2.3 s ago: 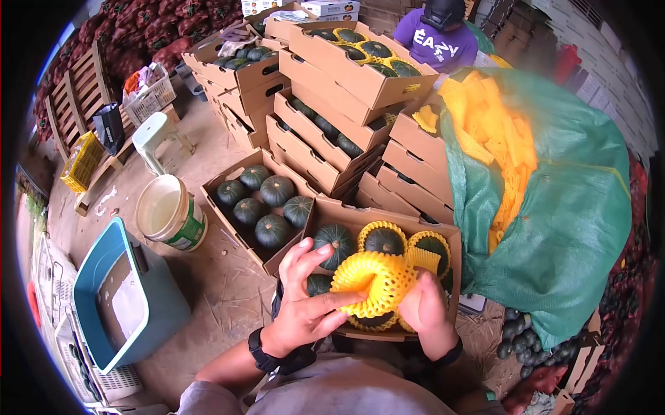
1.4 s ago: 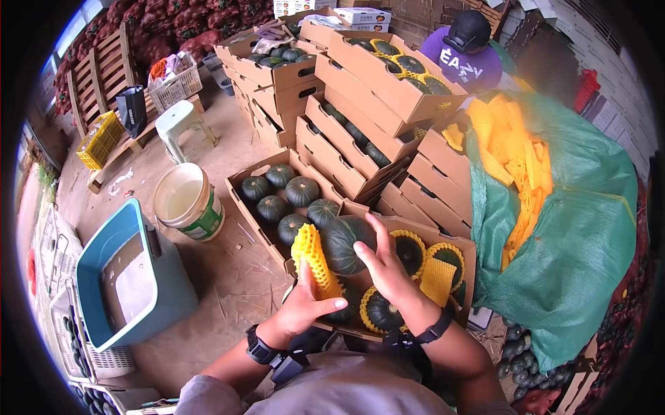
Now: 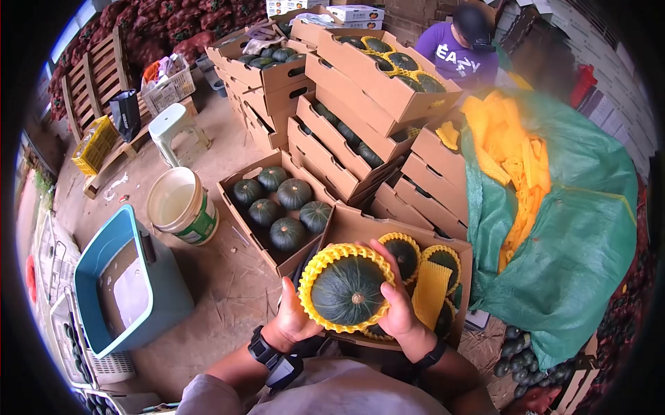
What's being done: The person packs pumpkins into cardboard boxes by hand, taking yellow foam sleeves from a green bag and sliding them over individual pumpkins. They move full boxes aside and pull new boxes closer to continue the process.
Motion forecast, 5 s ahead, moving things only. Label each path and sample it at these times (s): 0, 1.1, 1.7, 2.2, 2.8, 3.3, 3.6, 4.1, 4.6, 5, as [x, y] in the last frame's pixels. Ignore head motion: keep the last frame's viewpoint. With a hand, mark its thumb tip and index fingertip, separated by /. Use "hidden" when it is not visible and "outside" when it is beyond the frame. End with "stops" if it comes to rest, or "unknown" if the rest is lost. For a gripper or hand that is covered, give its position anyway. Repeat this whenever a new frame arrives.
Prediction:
dark green pumpkin: [348, 290] [352, 245] stops
dark green pumpkin: [334, 308] [334, 308] [334, 308] hidden hidden hidden [325, 309] [325, 265] [364, 297] [356, 283]
yellow foam sleeve: [345, 287] [354, 244] stops
yellow foam sleeve: [430, 293] [425, 292] [405, 290] [386, 327] [418, 302] [365, 331] [288, 281] [281, 243] [351, 266] [358, 277]
left hand: [283, 273]/[339, 260] [298, 275]/[297, 282] [398, 285]/[405, 272] [382, 320]/[363, 301] [379, 286]/[390, 279] [258, 304]/[359, 315] [219, 301]/[282, 238] [321, 296]/[299, 239] [355, 314]/[344, 262] [361, 296]/[333, 251]
right hand: [371, 291]/[373, 246] [426, 283]/[441, 248] [424, 287]/[433, 267] [386, 320]/[377, 301] [444, 286]/[416, 267] [374, 299]/[361, 296] [341, 323]/[313, 301] [361, 305]/[374, 257] [398, 278]/[409, 277] [383, 269]/[388, 249]

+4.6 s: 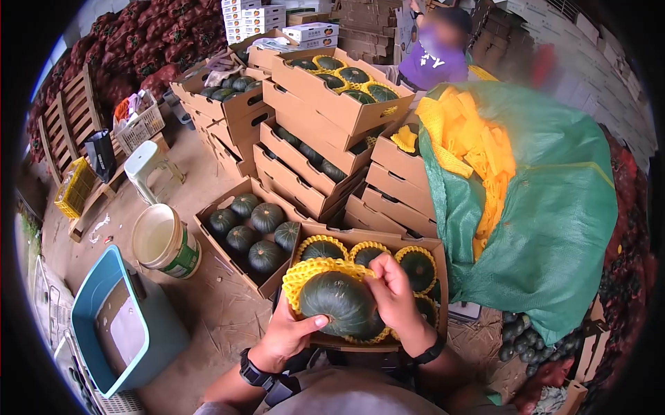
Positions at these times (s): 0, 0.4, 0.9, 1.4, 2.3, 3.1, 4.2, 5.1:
cardboard pumpkin box: [369, 287] [369, 287] [369, 287] [369, 287] [362, 289] [368, 120] [350, 66] [350, 66]
dark green pumpkin: [336, 303] [327, 291] [315, 299] [314, 306] [313, 312] [313, 312] hidden hidden
yellow foam sleeve: [317, 276] [326, 285] [309, 300] [298, 307] [312, 314] [312, 314] hidden hidden
left hand: [326, 319]/[312, 274] [332, 303]/[301, 265] [272, 295]/[309, 274] [286, 324]/[277, 327] [287, 337]/[283, 301] [154, 257]/[182, 177] [281, 411]/[277, 406] [279, 413]/outside
right hand: [364, 281]/[374, 279] [348, 276]/[350, 256] [328, 312]/[337, 262] [311, 336]/[308, 283] [445, 295]/[445, 282] [507, 199]/[494, 184] [419, 355]/[416, 355] [343, 303]/[354, 293]

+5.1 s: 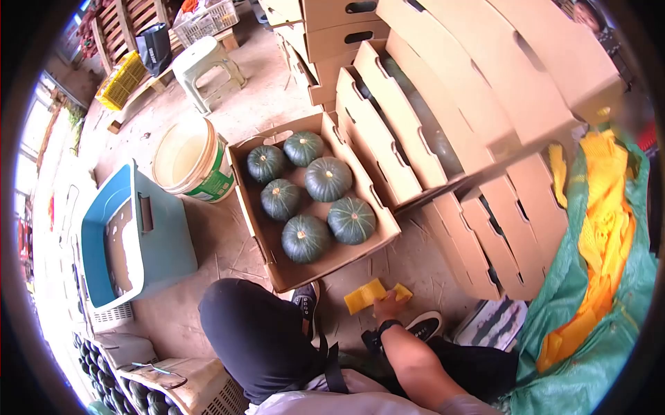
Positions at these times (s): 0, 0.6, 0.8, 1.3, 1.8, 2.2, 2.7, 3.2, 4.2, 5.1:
cardboard pumpkin box: [310, 197] [310, 197] [310, 197] [310, 197] [329, 224] [353, 260] stops
yellow foam sleeve: [399, 294] [420, 301] [442, 274] [389, 270] [436, 271] [445, 249] [432, 258] [308, 325] [445, 324] [386, 413]
yellow foam sleeve: [365, 297] [393, 280] [400, 287] [322, 314] [397, 328] [443, 308] [428, 338] outside outside outside
left hand: [255, 392]/[254, 390] [250, 385]/[252, 389] [252, 393]/[257, 397] [147, 246]/[155, 253] [249, 189]/[245, 190] [267, 304]/[261, 309] [225, 326]/[228, 336] [189, 377]/[160, 336] [420, 354]/[420, 302] [325, 364]/[357, 368]
right hand: [376, 299]/[392, 293] [416, 288]/[416, 288] [426, 273]/[415, 273] [365, 268]/[355, 268] [423, 268]/[414, 269] [446, 242]/[438, 238] [455, 261]/[455, 265] [316, 309]/[338, 272] [399, 304]/[413, 277] [381, 352]/[364, 345]

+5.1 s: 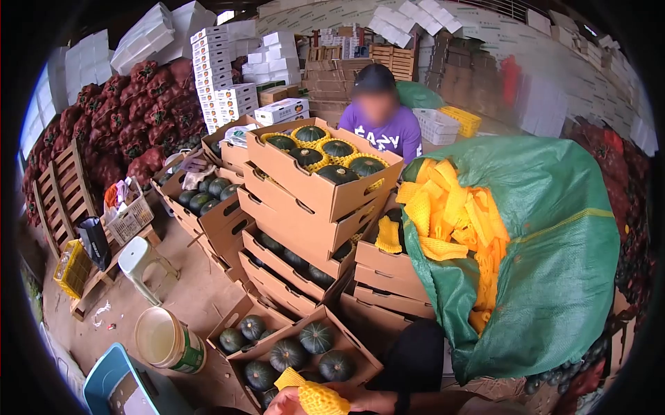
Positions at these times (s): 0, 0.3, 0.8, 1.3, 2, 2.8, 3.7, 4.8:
dark green pumpkin: [336, 365] [339, 369] [298, 373] [298, 378] [301, 387] [337, 365] hidden [337, 364]
dark green pumpkin: [308, 384] [308, 384] [308, 384] [308, 384] [308, 384] [308, 384] hidden [287, 383]
yellow foam sleeve: [323, 399] [295, 387] [267, 367] [290, 363] [298, 386] [332, 367] hidden [337, 365]
yellow foam sleeve: [289, 380] [291, 388] [294, 399] [275, 391] [251, 379] [274, 392] [253, 390] [247, 397]
left hand: [280, 387]/[303, 390] [273, 385]/[292, 371] [297, 389]/[280, 363] [296, 388]/[271, 368] [268, 392]/[281, 372] [275, 399]/[271, 389] [253, 386]/[264, 379] [276, 399]/[260, 381]
right hand: [322, 386]/[313, 388] [344, 386]/[322, 364] [331, 368]/[325, 352] [315, 359]/[320, 355] [307, 387]/[299, 358] [327, 371]/[321, 356] [301, 357]/[281, 360] [297, 395]/[278, 366]

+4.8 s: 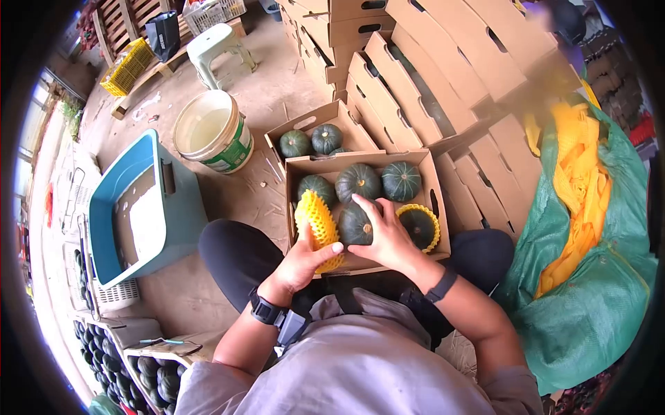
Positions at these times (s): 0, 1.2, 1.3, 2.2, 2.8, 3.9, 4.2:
dark green pumpkin: [359, 223] [356, 243] [361, 244] [363, 236] [372, 235] stops
yellow foam sleeve: [317, 228] [359, 236] [362, 239] [351, 235] [374, 234] stops
yellow foam sleeve: hidden hidden hidden hidden hidden [340, 234] [360, 262]
yellow foam sleeve: hidden hidden hidden hidden hidden [359, 195] [345, 204]
left hand: [337, 241]/[321, 206] [319, 221]/[343, 211] [311, 225]/[351, 217] [331, 258]/[333, 222] [347, 250]/[345, 225] [339, 246]/[321, 227] [347, 265]/[350, 232]
right hand: [357, 244]/[359, 196] [382, 238]/[375, 211] [393, 231]/[376, 209] [365, 261]/[364, 212] [575, 247]/[589, 238] [358, 238]/[360, 221] [366, 264]/[361, 244]

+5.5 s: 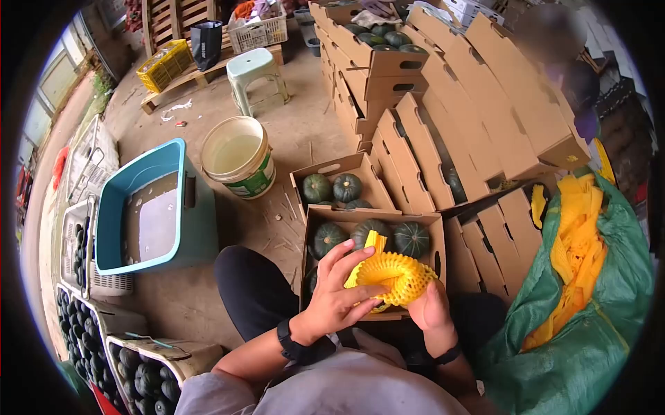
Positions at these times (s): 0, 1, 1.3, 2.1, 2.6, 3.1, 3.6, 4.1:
dark green pumpkin: [412, 240] [406, 247] [397, 285] [400, 295] [388, 292] [415, 242] stops
yellow foam sleeve: [393, 277] [372, 248] [379, 247] [399, 287] [377, 287] [410, 242] [417, 242] [417, 242]
yellow foam sleeve: [374, 243] [389, 278] [395, 237] [383, 245] [376, 247] [366, 250] [363, 306] [409, 280]
left hand: [377, 298]/[382, 280] [390, 279]/[380, 238] [372, 281]/[394, 256] [398, 306]/[379, 254] [372, 279]/[381, 266] [370, 269]/[358, 232] [370, 304]/[354, 298] [391, 287]/[398, 269]
right hand: [439, 278]/[412, 265] [423, 258]/[432, 234] [409, 282]/[387, 272] [424, 280]/[424, 258] [373, 317]/[403, 259] [407, 265]/[404, 231] [383, 290]/[368, 290] [425, 272]/[424, 264]

